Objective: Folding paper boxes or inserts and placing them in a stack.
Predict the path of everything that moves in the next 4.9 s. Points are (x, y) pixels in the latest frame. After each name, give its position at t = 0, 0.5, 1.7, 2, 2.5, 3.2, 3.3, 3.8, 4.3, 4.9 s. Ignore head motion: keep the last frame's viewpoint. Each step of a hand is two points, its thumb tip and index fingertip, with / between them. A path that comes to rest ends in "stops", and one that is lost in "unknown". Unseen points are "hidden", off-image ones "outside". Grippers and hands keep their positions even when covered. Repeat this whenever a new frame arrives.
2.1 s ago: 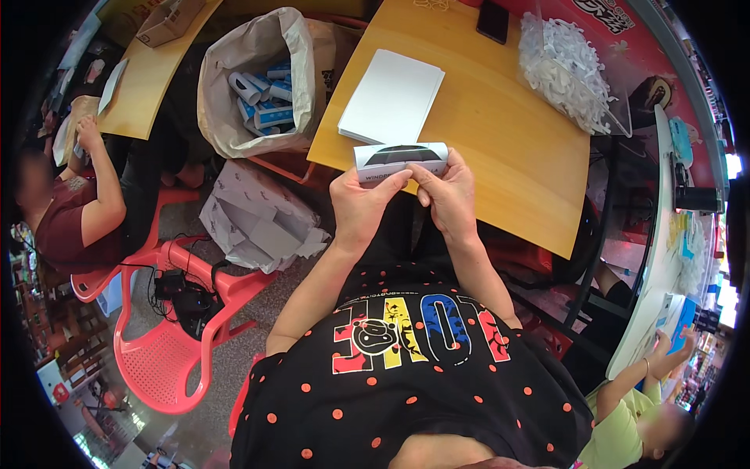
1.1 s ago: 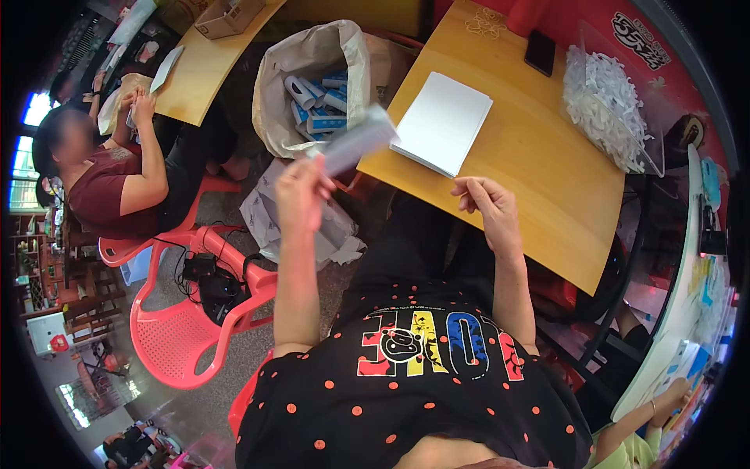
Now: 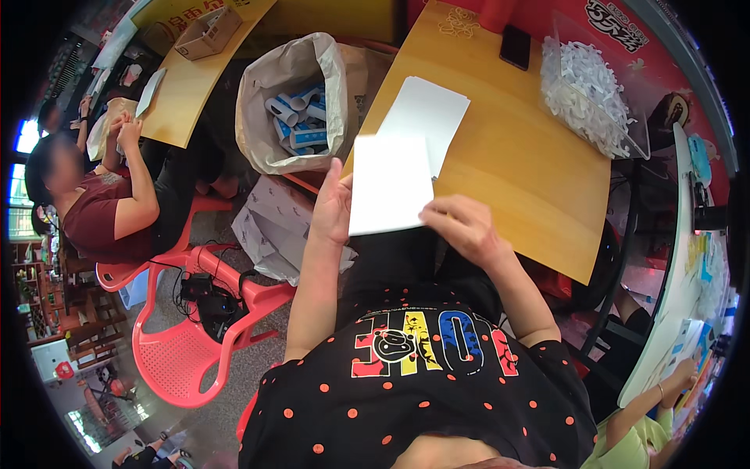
printed paper umbrella sleeve: (390, 183) (414, 212) (416, 205) (418, 206) (418, 208) (414, 209) (414, 210) (417, 209) (416, 207) (408, 202)
left hand: (341, 161)/(377, 164) (378, 219)/(398, 221) (401, 226)/(403, 214) (399, 224)/(403, 217) (399, 224)/(404, 218) (395, 220)/(400, 216) (396, 221)/(401, 216) (395, 216)/(405, 213) (404, 216)/(412, 212) (396, 217)/(402, 209)
right hand: (437, 224)/(428, 215) (457, 199)/(450, 201) (453, 203)/(459, 207) (451, 205)/(460, 208) (451, 204)/(452, 204) (448, 207)/(446, 206) (445, 209)/(442, 208) (446, 208)/(445, 210) (445, 205)/(444, 208) (449, 216)/(453, 204)

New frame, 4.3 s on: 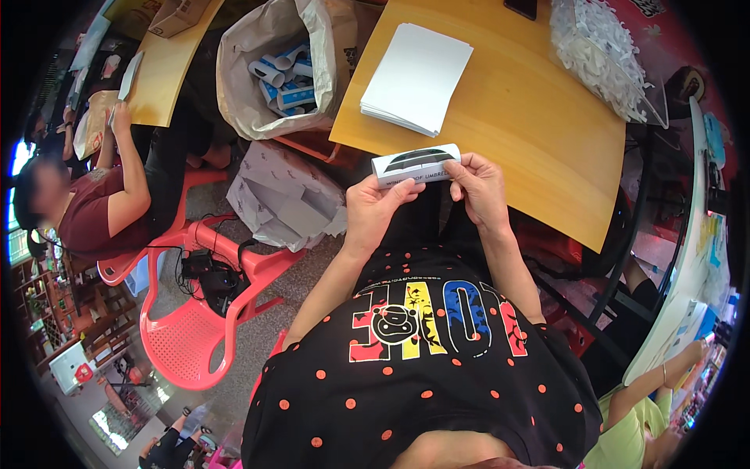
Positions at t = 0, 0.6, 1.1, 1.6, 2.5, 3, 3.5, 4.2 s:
printed paper umbrella sleeve: (416, 165) (406, 161) (408, 157) (407, 158) (411, 162) (415, 167) (416, 153) (407, 138)
white adhesive backing strip: hidden hidden hidden hidden hidden (451, 171) (507, 178) hidden
left hand: (403, 176)/(411, 171) (394, 178)/(401, 168) (403, 178)/(405, 167) (403, 178)/(405, 165) (404, 185)/(405, 169) (408, 192)/(407, 177) (405, 179)/(404, 160) (378, 143)/(391, 139)
right hand: (449, 162)/(448, 166) (453, 174)/(457, 161) (454, 171)/(456, 167) (453, 169)/(455, 167) (458, 163)/(458, 166) (456, 173)/(458, 180) (534, 196)/(529, 194) (487, 135)/(490, 129)

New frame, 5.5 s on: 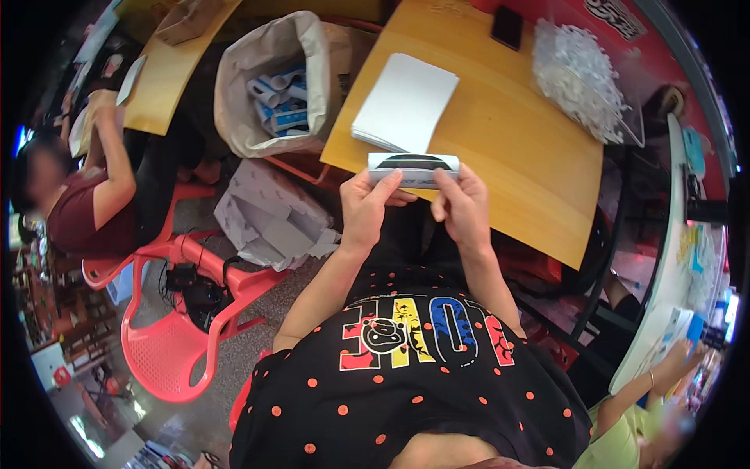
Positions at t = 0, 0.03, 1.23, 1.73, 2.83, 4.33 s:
printed paper umbrella sleeve: (405, 103) (405, 103) (407, 103) (380, 170) (405, 177) (408, 183)
left hand: (397, 173)/(406, 171) (391, 171)/(405, 171) (307, 160)/(310, 153) (354, 171)/(356, 138) (378, 204)/(387, 192) (385, 193)/(395, 184)
right hand: (440, 172)/(435, 170) (443, 172)/(437, 172) (427, 154)/(422, 143) (432, 211)/(430, 206) (448, 177)/(447, 175) (445, 176)/(445, 176)

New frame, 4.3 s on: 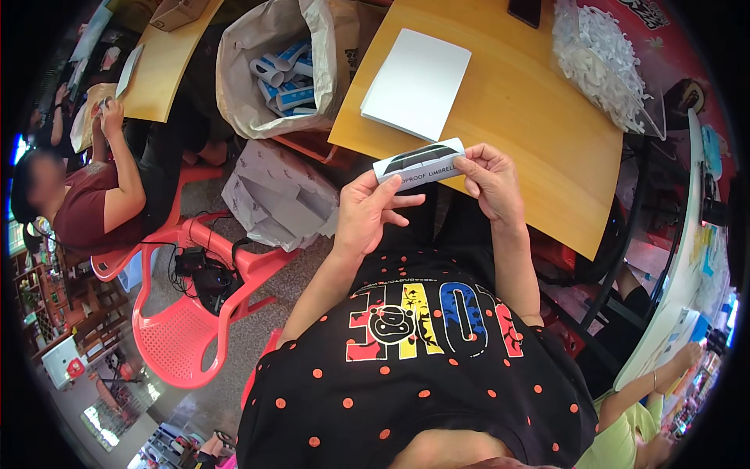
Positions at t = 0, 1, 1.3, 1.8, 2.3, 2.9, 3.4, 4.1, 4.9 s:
printed paper umbrella sleeve: (420, 164) (405, 161) (405, 158) (407, 147) (408, 150) (410, 156) (408, 160) (406, 156) (409, 137)
white adhesive backing strip: hidden hidden hidden hidden hidden (446, 158) (444, 162) (401, 222) hidden
left hand: (395, 176)/(406, 167) (398, 175)/(406, 162) (404, 178)/(407, 163) (406, 168)/(411, 154) (408, 172)/(409, 158) (405, 177)/(407, 162) (405, 185)/(405, 170) (402, 184)/(404, 169) (384, 142)/(401, 139)
right hand: (459, 158)/(459, 158) (455, 163)/(455, 154) (453, 167)/(454, 162) (451, 158)/(453, 151) (451, 158)/(455, 154) (454, 159)/(453, 158) (451, 163)/(453, 170) (418, 255)/(414, 252) (469, 142)/(473, 137)

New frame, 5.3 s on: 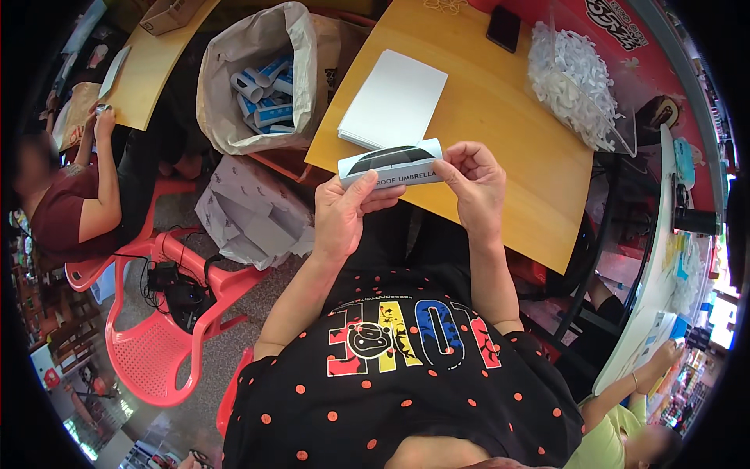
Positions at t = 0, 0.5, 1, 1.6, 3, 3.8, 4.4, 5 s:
printed paper umbrella sleeve: (391, 165) (395, 170) (398, 172) (381, 202) hidden hidden hidden hidden
printed paper umbrella sleeve: (394, 98) (394, 98) (394, 98) (394, 98) (384, 113) (381, 194) (386, 188) (388, 197)
left hand: (369, 172)/(386, 165) (388, 181)/(391, 171) (390, 178)/(389, 170) (349, 213)/(344, 222) (315, 173)/(336, 174) (347, 209)/(367, 209) (358, 217)/(366, 209) (354, 203)/(371, 205)
right hand: (439, 161)/(445, 151) (419, 174)/(424, 168) (425, 172)/(434, 182) (421, 191)/(420, 201) (416, 166)/(410, 156) (434, 185)/(427, 185) (433, 193)/(431, 191) (431, 191)/(431, 192)

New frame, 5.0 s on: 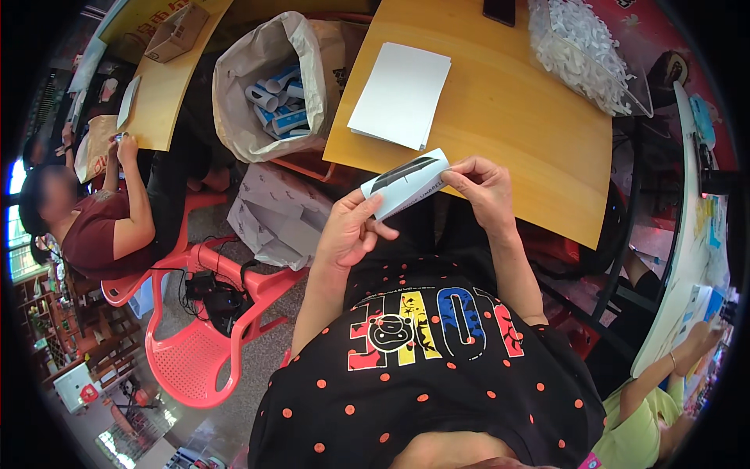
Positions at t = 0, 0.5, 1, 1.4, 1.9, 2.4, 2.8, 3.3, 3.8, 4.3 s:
printed paper umbrella sleeve: (405, 184) (408, 183) (403, 180) (401, 180) (399, 180) (399, 183) (397, 184) (400, 184) (395, 180) (392, 172)
left hand: (372, 193)/(390, 194) (389, 209)/(398, 200) (388, 198)/(390, 188) (382, 193)/(390, 186) (378, 189)/(388, 186) (376, 189)/(387, 188) (373, 187)/(384, 183) (384, 192)/(391, 187) stops
right hand: (446, 173)/(447, 174) (446, 172)/(449, 175) (441, 172)/(437, 171) (440, 171)/(436, 171) (439, 174)/(435, 171) (428, 185)/(426, 182) (424, 186)/(420, 183) (426, 184)/(426, 184) (428, 184)/(429, 176) (440, 182)/(442, 177)

